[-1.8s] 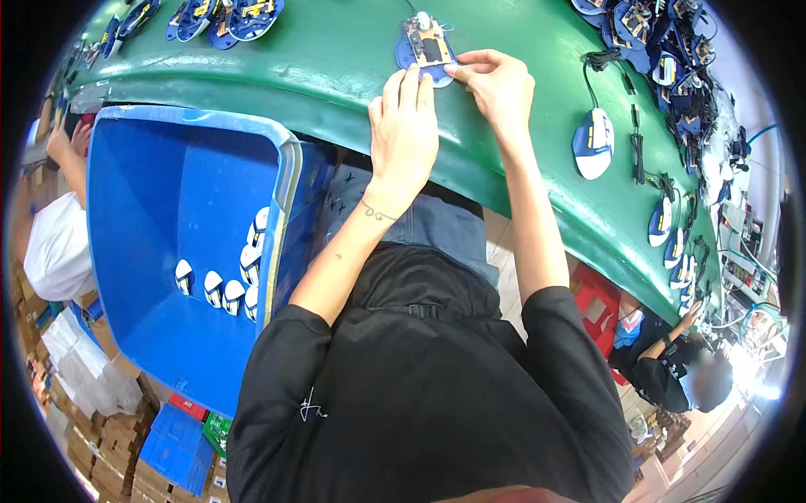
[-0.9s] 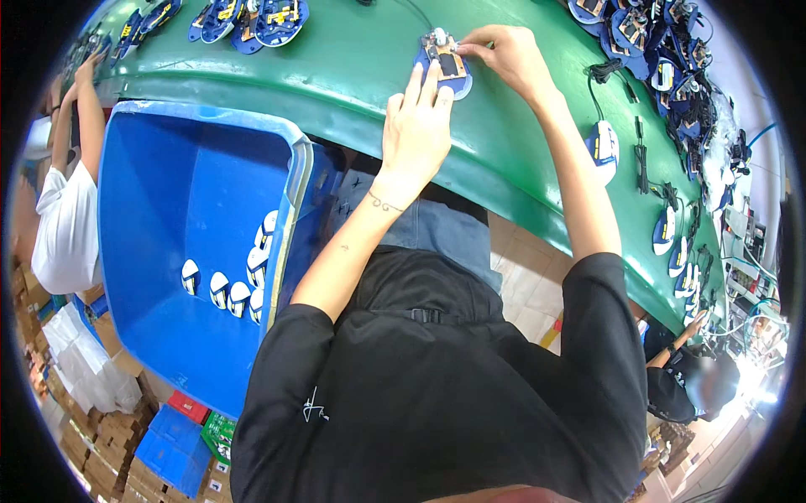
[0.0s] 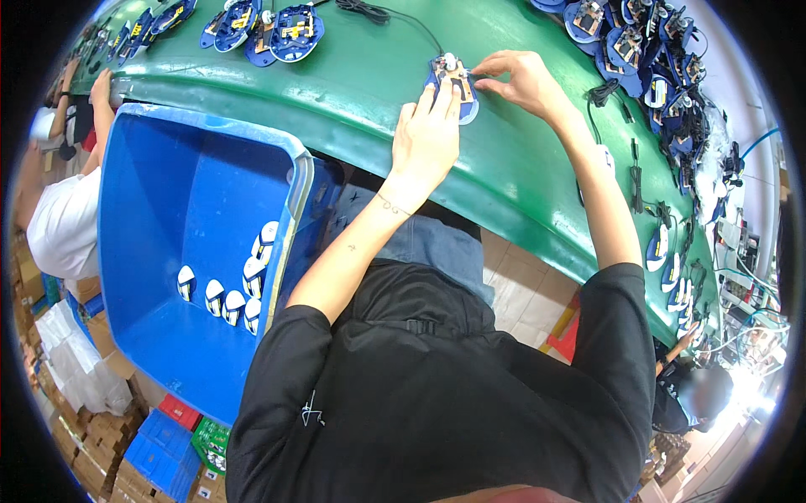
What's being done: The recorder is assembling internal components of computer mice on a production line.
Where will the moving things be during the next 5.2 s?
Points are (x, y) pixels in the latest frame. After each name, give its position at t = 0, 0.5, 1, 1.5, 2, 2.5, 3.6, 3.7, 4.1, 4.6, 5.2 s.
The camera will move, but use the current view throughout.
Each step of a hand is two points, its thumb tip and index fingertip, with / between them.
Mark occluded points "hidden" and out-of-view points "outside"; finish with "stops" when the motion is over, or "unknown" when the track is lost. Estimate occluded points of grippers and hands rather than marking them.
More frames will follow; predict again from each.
blue wired mouse base with circuit board: (453, 88) (455, 91) (463, 89) (477, 104) (493, 111) (483, 103) hidden hidden hidden hidden hidden
blue and white mouse top shell: hidden hidden hidden hidden hidden hidden (459, 95) (455, 97) (470, 100) (565, 143) (565, 143)
blue wired mouse base with circuit board: (261, 44) (261, 44) (261, 44) (261, 44) (261, 44) (261, 44) (261, 44) (261, 44) (261, 44) (261, 44) (350, 61)
left hand: (449, 123)/(455, 88) (453, 124)/(458, 87) (465, 129)/(470, 93) (470, 135)/(481, 100) (476, 146)/(496, 113) (443, 134)/(460, 103) (433, 112)/(448, 98) (434, 111)/(448, 98) (431, 110)/(445, 98) (372, 114)/(367, 87) (391, 95)/(367, 64)
right hand: (485, 77)/(476, 69) (467, 82)/(471, 82) (473, 82)/(480, 100) (471, 79)/(487, 82) outside unknown

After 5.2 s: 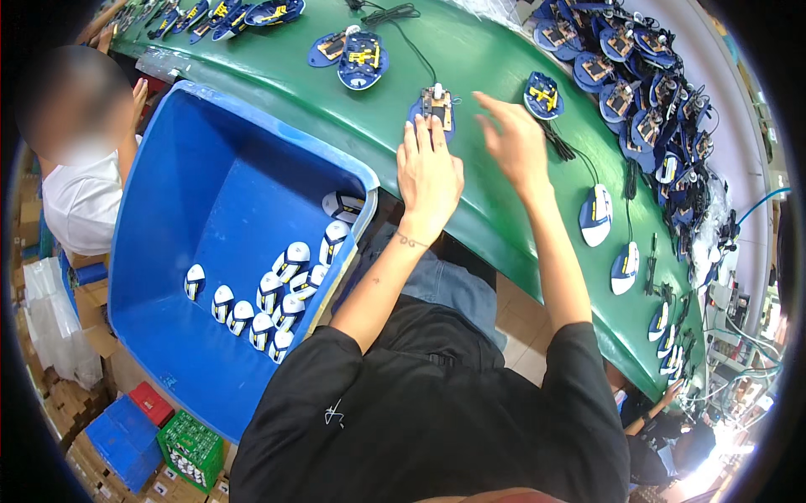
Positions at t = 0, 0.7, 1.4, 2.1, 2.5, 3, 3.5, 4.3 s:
blue wired mouse base with circuit board: (435, 113) (443, 124) (449, 132) (463, 140) stops
blue and white mouse top shell: (543, 96) (543, 96) (543, 96) (543, 96) (543, 96) (543, 96) (543, 96) (524, 186)
curved translucent white strip: hidden hidden hidden (458, 161) (456, 166) (457, 169) (458, 168) (473, 179)
left hand: (445, 149)/(430, 116) (453, 164)/(441, 127) (456, 172)/(439, 133) (434, 178)/(444, 158) (438, 180)/(448, 159) (432, 179)/(446, 156) (434, 178)/(450, 158) (437, 179)/(460, 164)
right hand: (490, 118)/(490, 92) (460, 121)/(465, 123) (476, 14)/(485, 15) (487, 174)/(480, 162) (475, 180)/(471, 167) (465, 187)/(469, 170) (480, 172)/(480, 162) (562, 175)/(548, 148)

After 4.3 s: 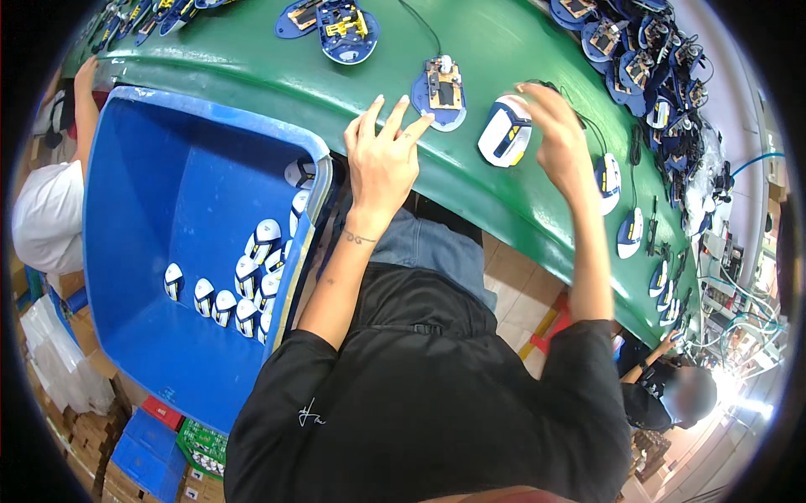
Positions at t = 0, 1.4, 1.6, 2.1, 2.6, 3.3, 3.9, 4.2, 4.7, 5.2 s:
blue and white mouse top shell: (506, 131) (455, 84) (461, 90) (462, 92) (542, 112) (536, 132) stops
blue wired mouse base with circuit board: (298, 18) (298, 18) (298, 18) (298, 18) (298, 18) (298, 18) (395, 29) (413, 20) (429, 29) (410, 20)
left hand: (406, 130)/(430, 111) (411, 122)/(411, 96) (409, 122)/(409, 97) (408, 119)/(411, 99) (402, 125)/(407, 104) outside (401, 39)/(399, 12) (411, 37)/(417, 15) (429, 50)/(436, 20) (420, 39)/(429, 15)
right hand: (549, 116)/(531, 87) (432, 102)/(477, 58) (436, 108)/(466, 62) (442, 111)/(464, 62) (520, 114)/(536, 83) (485, 52)/(496, 22) (484, 49)/(491, 33) (495, 31)/(509, 26) (492, 22)/(509, 15) (526, 26)/(538, 28)

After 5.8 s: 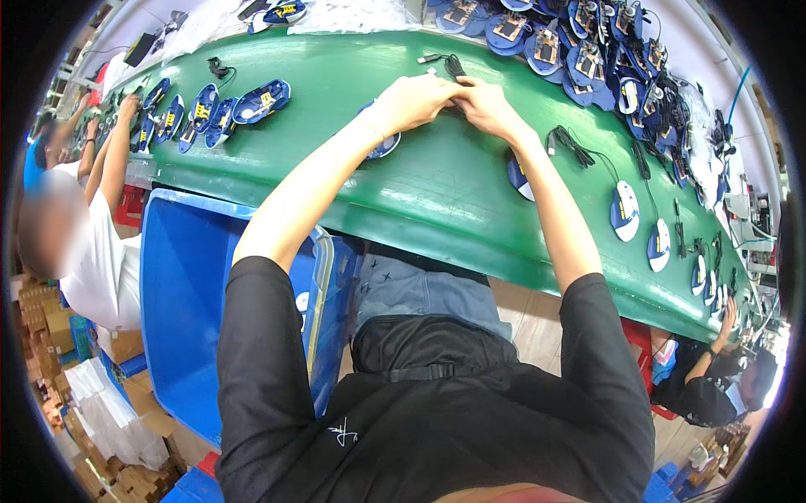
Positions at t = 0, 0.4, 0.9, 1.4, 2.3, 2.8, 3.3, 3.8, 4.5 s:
blue wired mouse base with circuit board: (358, 106) (343, 109) (326, 112) (352, 150) (387, 166) (391, 164) (398, 166) (403, 169) (424, 169)
blue and white mouse top shell: (382, 138) (382, 138) (382, 138) (451, 121) (490, 128) stops
left hand: (452, 104)/(449, 97) (416, 49)/(408, 46) (349, 72)/(343, 77) (352, 112)/(354, 101) (399, 191)/(395, 165) (405, 192)/(400, 166) (402, 191)/(404, 168) (403, 197)/(406, 172) (407, 194)/(405, 182)
right hand: (457, 98)/(449, 82) (467, 115)/(474, 89) (474, 109)/(489, 86) (443, 136)/(481, 106) (410, 145)/(412, 137) (410, 156)/(409, 154) (428, 165)/(424, 157) (367, 53)/(369, 50) outside

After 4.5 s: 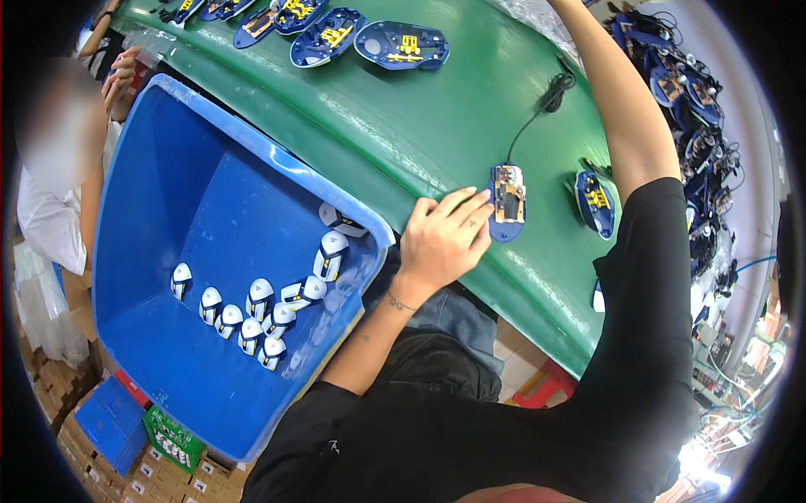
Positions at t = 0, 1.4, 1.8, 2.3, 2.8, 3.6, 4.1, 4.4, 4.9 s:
blue wired mouse base with circuit board: (508, 201) (508, 201) (508, 201) (508, 201) (511, 210) (516, 214) (522, 224) (522, 224) hidden
blue and white mouse top shell: (596, 204) (596, 204) (596, 204) (596, 204) (596, 204) (596, 204) (610, 221) (587, 249) (531, 220)
left hand: (484, 222)/(490, 209) (506, 243)/(508, 229) (499, 261)/(507, 247) (490, 258)/(503, 242) (490, 254)/(501, 235) (498, 264)/(507, 239) (493, 258)/(512, 246) (475, 231)/(490, 219) (476, 229)/(486, 218)
right hand: outside (522, 256)/(521, 244) (523, 243)/(540, 231) (521, 233)/(532, 228) (519, 235)/(539, 240) (511, 232)/(531, 219) (600, 218)/(620, 199) (568, 242)/(592, 224) (502, 217)/(527, 190)

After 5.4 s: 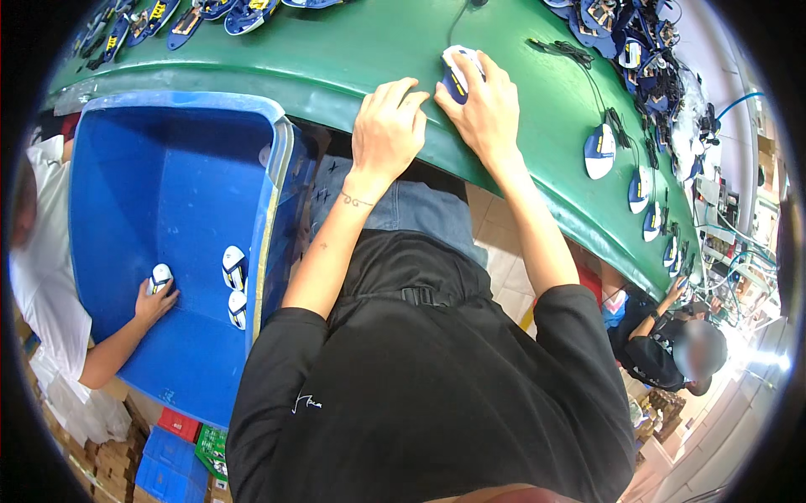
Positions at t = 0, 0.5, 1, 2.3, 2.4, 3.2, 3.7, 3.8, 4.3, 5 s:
blue and white mouse top shell: (462, 74) (565, 111) (568, 118) (579, 130) stops
curved translucent white strip: hidden hidden hidden outside outside outside outside outside outside (466, 73)
blue and white mouse top shell: (252, 13) (252, 13) (252, 13) outside outside hidden hidden hidden hidden hidden
left hand: (419, 109)/(424, 95) (416, 110)/(426, 100) (413, 113)/(425, 103) (314, 19)/outside (296, 2)/outside (371, 86)/(362, 65) (372, 100)/(370, 77) (372, 100)/(373, 77) (367, 85)/(364, 64) (245, 33)/(224, 12)
right hand: (443, 87)/(460, 54) (553, 105)/(568, 91) (549, 119)/(586, 111) (310, 24)/outside (309, 13)/outside outside unknown

